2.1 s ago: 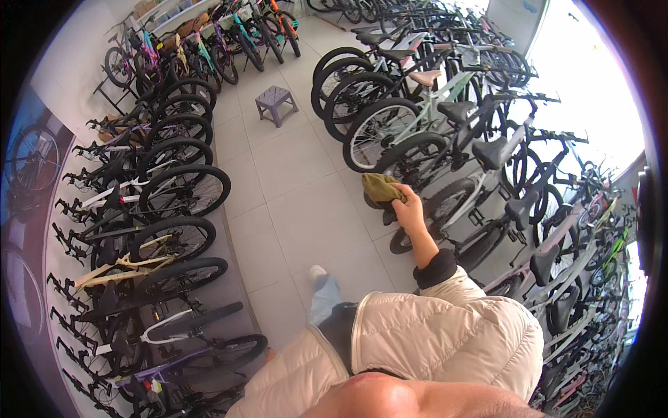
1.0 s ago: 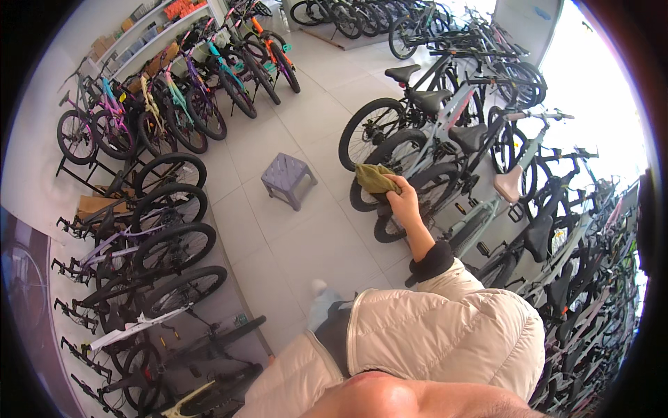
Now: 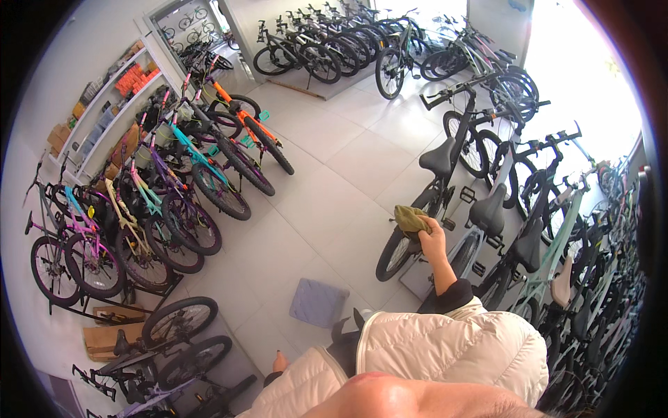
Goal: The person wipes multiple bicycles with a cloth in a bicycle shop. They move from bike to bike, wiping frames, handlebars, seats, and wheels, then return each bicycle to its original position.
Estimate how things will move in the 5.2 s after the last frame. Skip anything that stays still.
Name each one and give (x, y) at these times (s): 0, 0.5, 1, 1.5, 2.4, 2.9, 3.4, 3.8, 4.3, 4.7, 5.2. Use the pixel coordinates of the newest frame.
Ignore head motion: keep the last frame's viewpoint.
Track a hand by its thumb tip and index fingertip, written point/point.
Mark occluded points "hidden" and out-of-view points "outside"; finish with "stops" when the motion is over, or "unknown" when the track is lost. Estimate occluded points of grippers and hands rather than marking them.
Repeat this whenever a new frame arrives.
olive green cloth: (410, 220) (385, 172) (390, 135) (395, 97) (391, 66) (387, 45) (392, 43) (397, 46) (395, 42) (394, 45) (393, 49)
dark gray bicycle with yellow logo: (398, 60) (398, 60) (398, 60) (398, 60) (398, 60) (398, 60) (398, 60) (398, 60) (398, 60) (404, 45) (404, 48)
left hand: (283, 351)/(280, 350) (269, 303)/(275, 311) (262, 233)/(267, 244) (282, 182)/(284, 194) (304, 107)/(304, 117) (305, 104)/(305, 110) (314, 81)/(312, 86) (335, 50)/(337, 55) (354, 34)/(356, 39) (384, 31)/(384, 33) (393, 33)/(392, 34)
right hand: (421, 232)/(418, 219) (395, 182)/(392, 169) (396, 143)/(397, 134) (399, 102)/(400, 95) (392, 68)/(394, 65) (387, 47)/(390, 45) (391, 43)/(394, 43) (396, 47)/(398, 48) (395, 43)/(395, 43) (393, 46)/(393, 46) (391, 49)/(391, 50)

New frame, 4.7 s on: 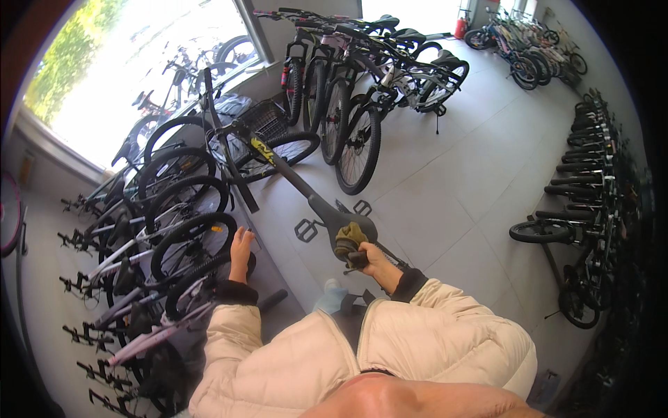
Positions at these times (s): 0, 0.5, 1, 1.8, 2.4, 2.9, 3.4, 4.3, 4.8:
olive green cloth: (350, 241) (359, 250) (416, 273) (449, 305) (475, 272) (483, 221) (485, 163) (465, 105) (479, 98)
dark gray bicycle with yellow logo: (308, 195) (317, 202) (339, 224) (386, 250) (404, 231) (412, 213) (431, 180) (454, 137) (460, 114)
left hand: (248, 232)/(243, 228) (254, 201)/(252, 205) (232, 237)/(227, 239) (262, 250)/(250, 241) (247, 257)/(240, 250) (313, 309)/(305, 304) (396, 295)/(387, 295) (498, 179)/(490, 185) (491, 143)/(485, 148)
right hand: (358, 246)/(354, 249) (367, 258)/(366, 259) (426, 281)/(419, 278) (452, 312)/(445, 308) (483, 281)/(475, 277) (491, 223)/(483, 220) (493, 164)/(488, 163) (470, 101)/(466, 104) (484, 99)/(479, 99)

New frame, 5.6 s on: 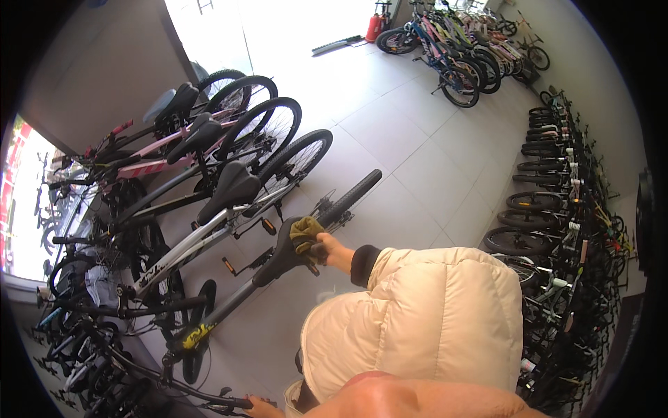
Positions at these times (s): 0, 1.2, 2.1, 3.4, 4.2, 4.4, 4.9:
olive green cloth: (307, 236) (281, 231) (295, 277) outside (131, 387) (126, 372) (90, 340)
dark gray bicycle with yellow logo: (245, 293) (227, 299) (223, 284) stops
left hand: (254, 394)/(248, 396) (243, 362)/(240, 363) (260, 398)/(257, 389) outside outside outside (146, 416)/(147, 412)
right hand: (313, 238)/(307, 239) (291, 230)/(299, 226) (303, 270)/(296, 269) outside (130, 385)/(129, 385) (125, 370)/(123, 370) (89, 338)/(88, 337)

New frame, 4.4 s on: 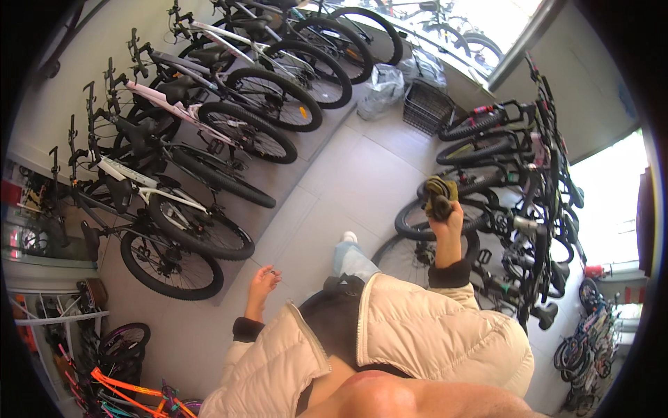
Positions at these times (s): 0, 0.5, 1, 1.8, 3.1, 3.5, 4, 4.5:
olive green cloth: (438, 195) (427, 114) (435, 77) (378, 31) (239, 31) outside (316, 11) (298, 10)
left hand: (271, 273)/(271, 266) (297, 194)/(297, 191) (302, 117)/(302, 118) (310, 71)/(305, 73) (252, 39)/(242, 47) (256, 31)/(241, 30) stops
right hand: (449, 199)/(442, 192) (437, 116)/(430, 111) (443, 79)/(438, 75) (384, 29)/(378, 31) (244, 30)/(240, 31) outside (319, 9)/(314, 9) (311, 10)/(306, 8)

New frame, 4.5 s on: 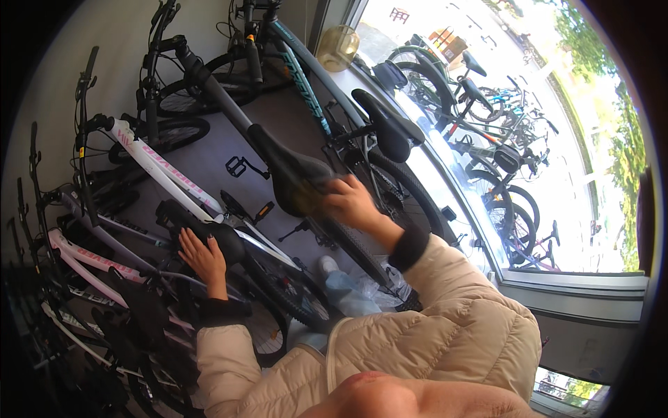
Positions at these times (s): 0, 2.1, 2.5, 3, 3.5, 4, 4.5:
olive green cloth: (309, 199) (368, 313) (388, 306) (430, 288) (447, 263) (456, 228) (449, 206)
left hand: (209, 237)/(187, 228) (279, 374)/(263, 369) (287, 361)/(271, 355) (290, 317)/(267, 314) (337, 277)/(317, 264) (399, 158)/(395, 127) (398, 128)/(393, 106)
right hand: (334, 209)/(327, 203) (370, 311)/(364, 305) (395, 306)/(390, 293) (436, 292)/(434, 277) (456, 269)/(454, 255) (465, 234)/(464, 222) (458, 210)/(453, 201)

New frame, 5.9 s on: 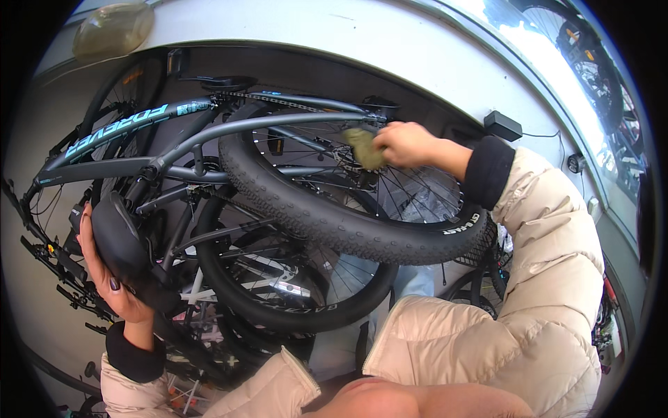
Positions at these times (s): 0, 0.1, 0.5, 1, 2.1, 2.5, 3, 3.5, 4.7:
olive green cloth: (364, 146) (391, 133) (241, 143) (412, 163) (453, 175) (324, 119) (439, 182) (457, 169) (366, 104)
left hand: (108, 275)/(84, 210) (106, 277)/(85, 211) (106, 277)/(86, 211) (101, 278)/(84, 213) (91, 270)/(77, 213) (98, 265)/(82, 204) (100, 255)/(82, 213) (89, 246)/(74, 219) (113, 268)/(93, 206)
right hand: (388, 151)/(378, 151) (403, 126)/(394, 123) (259, 154)/(246, 147) (435, 161)/(424, 157) (459, 183)/(454, 177) (344, 133)/(322, 119) (458, 192)/(443, 185) (466, 177)/(459, 168) (382, 123)/(367, 112)

